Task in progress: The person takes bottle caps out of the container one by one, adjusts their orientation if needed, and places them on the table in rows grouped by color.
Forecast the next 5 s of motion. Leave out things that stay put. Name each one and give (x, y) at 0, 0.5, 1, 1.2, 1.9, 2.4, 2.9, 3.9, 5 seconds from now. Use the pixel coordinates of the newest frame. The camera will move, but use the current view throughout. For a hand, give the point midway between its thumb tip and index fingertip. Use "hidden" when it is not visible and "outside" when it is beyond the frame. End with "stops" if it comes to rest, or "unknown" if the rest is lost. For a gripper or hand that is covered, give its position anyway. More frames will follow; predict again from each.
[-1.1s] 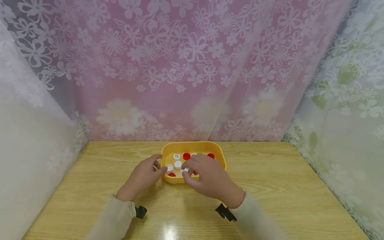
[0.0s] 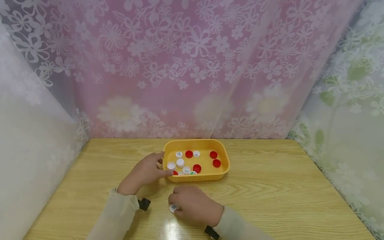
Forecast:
white bottle cap with QR code: (197, 153) (197, 153) (197, 153) (197, 153) hidden hidden (190, 156) (195, 176) (187, 208)
right hand: (177, 210) (176, 212) (187, 174) (203, 149) (202, 159) (199, 156) (190, 159) (197, 177) (191, 210)

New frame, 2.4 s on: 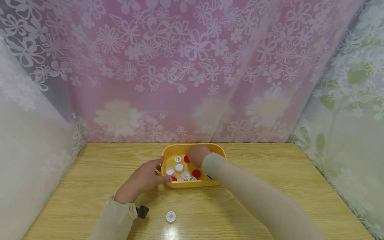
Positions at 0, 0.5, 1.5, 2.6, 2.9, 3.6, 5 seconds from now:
white bottle cap with QR code: hidden (189, 161) (194, 182) (185, 215) stops
right hand: (199, 161) (189, 164) (196, 183) (190, 217) (188, 218) (188, 217) (190, 213)

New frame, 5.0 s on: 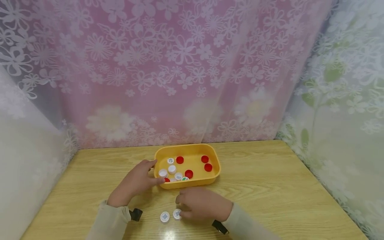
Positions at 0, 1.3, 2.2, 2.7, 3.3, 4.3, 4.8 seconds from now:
plain white bottle cap: (172, 169) (172, 169) (172, 169) (171, 169) (183, 149) (206, 172) (198, 199)
right hand: (183, 210) (196, 159) (176, 169) (175, 170) (187, 152) (207, 175) (201, 202)

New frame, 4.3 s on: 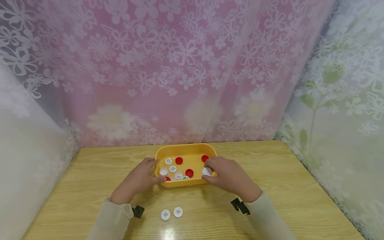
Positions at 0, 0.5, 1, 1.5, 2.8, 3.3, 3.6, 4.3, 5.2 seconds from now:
plain white bottle cap: (207, 172) (199, 198) (191, 207) stops
white bottle cap with dark lettering: (169, 161) (169, 161) (169, 161) (169, 161) (169, 161) (167, 163) (167, 163) (171, 158) (200, 204)
right hand: (208, 175) (202, 200) (193, 209) (192, 211) (173, 159) (170, 162) (170, 160) (175, 160) (202, 205)

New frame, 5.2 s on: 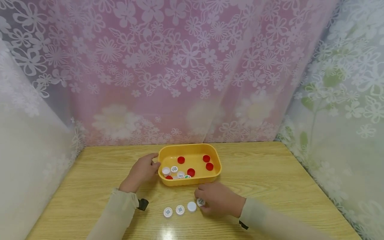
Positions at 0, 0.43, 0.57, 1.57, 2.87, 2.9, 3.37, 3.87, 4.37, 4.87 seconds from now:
white bottle cap with dark lettering: (175, 169) (175, 169) (175, 169) (175, 169) (175, 169) (175, 169) (177, 164) (179, 159) (202, 170) (218, 204)
right hand: (204, 203) (205, 206) (205, 206) (198, 184) (179, 169) (179, 169) (179, 167) (182, 161) (204, 173) (222, 207)

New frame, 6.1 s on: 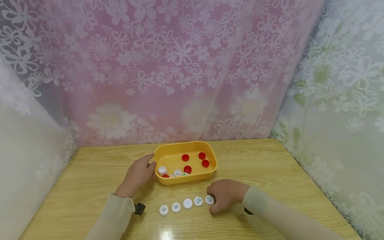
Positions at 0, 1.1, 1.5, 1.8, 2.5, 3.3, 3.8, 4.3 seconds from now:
white bottle cap with gray print: (178, 173) (178, 173) hidden hidden hidden hidden hidden (178, 223)
right hand: (218, 204) (181, 170) (179, 172) (178, 172) (177, 173) (177, 174) (176, 166) (181, 223)

